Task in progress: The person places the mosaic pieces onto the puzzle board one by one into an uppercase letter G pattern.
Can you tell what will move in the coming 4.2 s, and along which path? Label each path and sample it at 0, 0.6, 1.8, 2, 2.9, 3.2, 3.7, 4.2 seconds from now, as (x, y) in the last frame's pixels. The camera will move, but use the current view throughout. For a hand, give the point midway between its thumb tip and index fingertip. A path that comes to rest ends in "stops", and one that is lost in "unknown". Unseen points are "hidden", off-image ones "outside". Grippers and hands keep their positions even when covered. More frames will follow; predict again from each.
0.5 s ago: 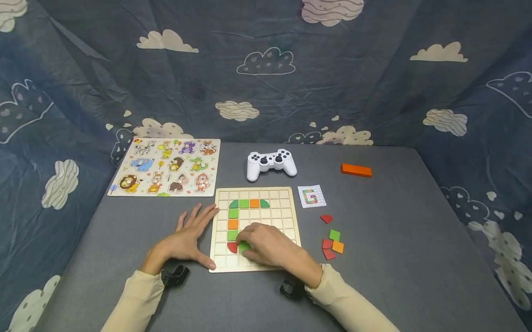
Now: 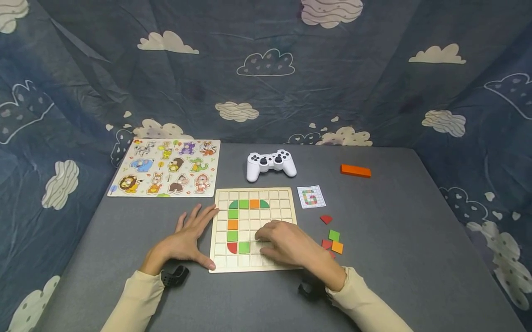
orange square tile: (338, 247) hidden (337, 247) (337, 247) (335, 244) (326, 242) (307, 241) (291, 241)
right hand: (267, 243) (301, 237) (344, 250) (345, 248) (342, 246) (334, 244) (316, 242) (298, 242)

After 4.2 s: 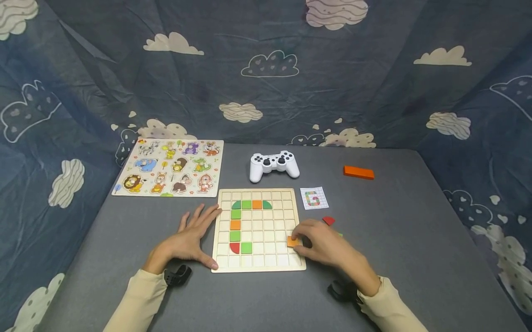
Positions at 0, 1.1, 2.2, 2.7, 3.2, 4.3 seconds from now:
orange square tile: (293, 242) (263, 246) (258, 248) stops
right hand: (301, 243) (272, 246) (266, 249) (281, 244) (314, 242) (334, 245)

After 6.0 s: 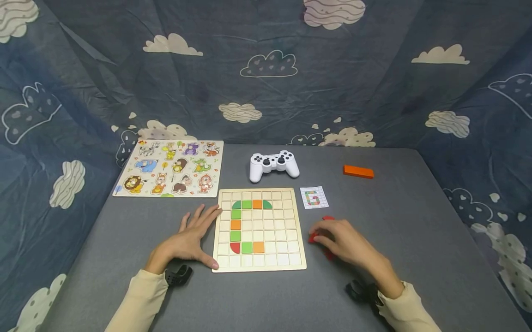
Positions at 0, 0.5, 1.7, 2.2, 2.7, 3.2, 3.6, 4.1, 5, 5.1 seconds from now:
red quarter-circle tile: (313, 238) (299, 235) (272, 243) (270, 247) stops
right hand: (319, 237) (306, 234) (279, 239) (275, 242) (275, 242) (274, 245) (276, 243) (300, 237) (335, 236) (337, 237)

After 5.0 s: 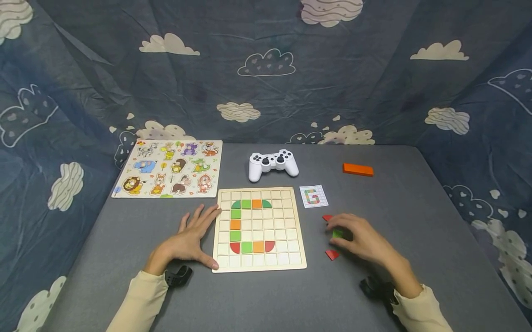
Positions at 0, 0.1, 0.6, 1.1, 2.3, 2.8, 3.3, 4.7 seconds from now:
green square tile: (337, 234) (337, 234) (337, 235) (337, 234) (301, 230) (281, 232) (270, 234) (269, 235)
right hand: (335, 235) (337, 236) (341, 236) (341, 234) (307, 230) (287, 232) (277, 234) (274, 235)

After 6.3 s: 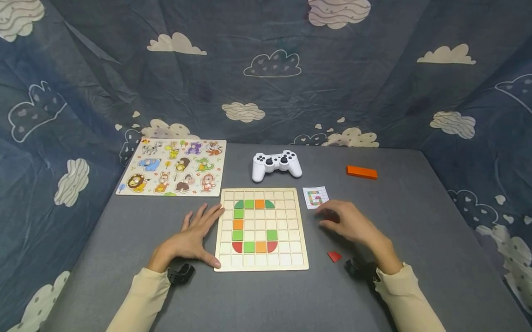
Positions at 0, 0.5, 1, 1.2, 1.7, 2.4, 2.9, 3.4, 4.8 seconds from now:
red quarter-circle tile: (332, 220) (332, 220) (332, 220) (332, 219) (333, 220) (322, 216) (305, 216) (283, 219) (271, 225)
right hand: (325, 219) (336, 218) (336, 218) (336, 218) (336, 219) (327, 217) (309, 215) (288, 216) (278, 221)

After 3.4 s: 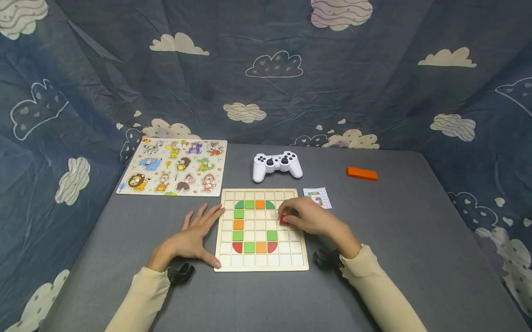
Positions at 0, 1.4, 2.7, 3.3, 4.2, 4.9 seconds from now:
red quarter-circle tile: (283, 219) (272, 225) stops
red quarter-circle tile: (334, 257) (334, 257) (334, 257) (334, 255) (321, 242) (293, 225)
right hand: (289, 217) (279, 221) (336, 255) (338, 256) (326, 244) (301, 225)

